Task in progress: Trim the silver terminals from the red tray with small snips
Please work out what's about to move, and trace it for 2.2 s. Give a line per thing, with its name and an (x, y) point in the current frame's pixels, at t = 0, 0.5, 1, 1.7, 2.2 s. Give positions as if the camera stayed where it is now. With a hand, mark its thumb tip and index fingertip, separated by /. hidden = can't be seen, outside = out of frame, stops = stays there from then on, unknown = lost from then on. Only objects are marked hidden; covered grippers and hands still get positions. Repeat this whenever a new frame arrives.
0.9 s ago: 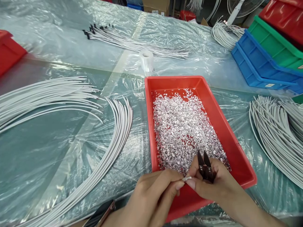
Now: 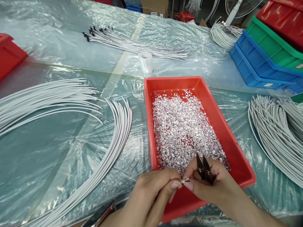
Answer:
small dark snips: (205, 170) (204, 170) (207, 170) (204, 173) (209, 157)
white cable with stripped end: (183, 182) (181, 179) (181, 178) (178, 181) (174, 176)
left hand: (175, 182)/(179, 199) (175, 178)/(178, 196) (175, 178)/(176, 198) (175, 175)/(173, 201) (172, 169)/(171, 196)
right hand: (182, 182)/(187, 184) (184, 181)/(189, 185) (185, 175)/(187, 177) (183, 180)/(187, 183) (193, 155)/(198, 164)

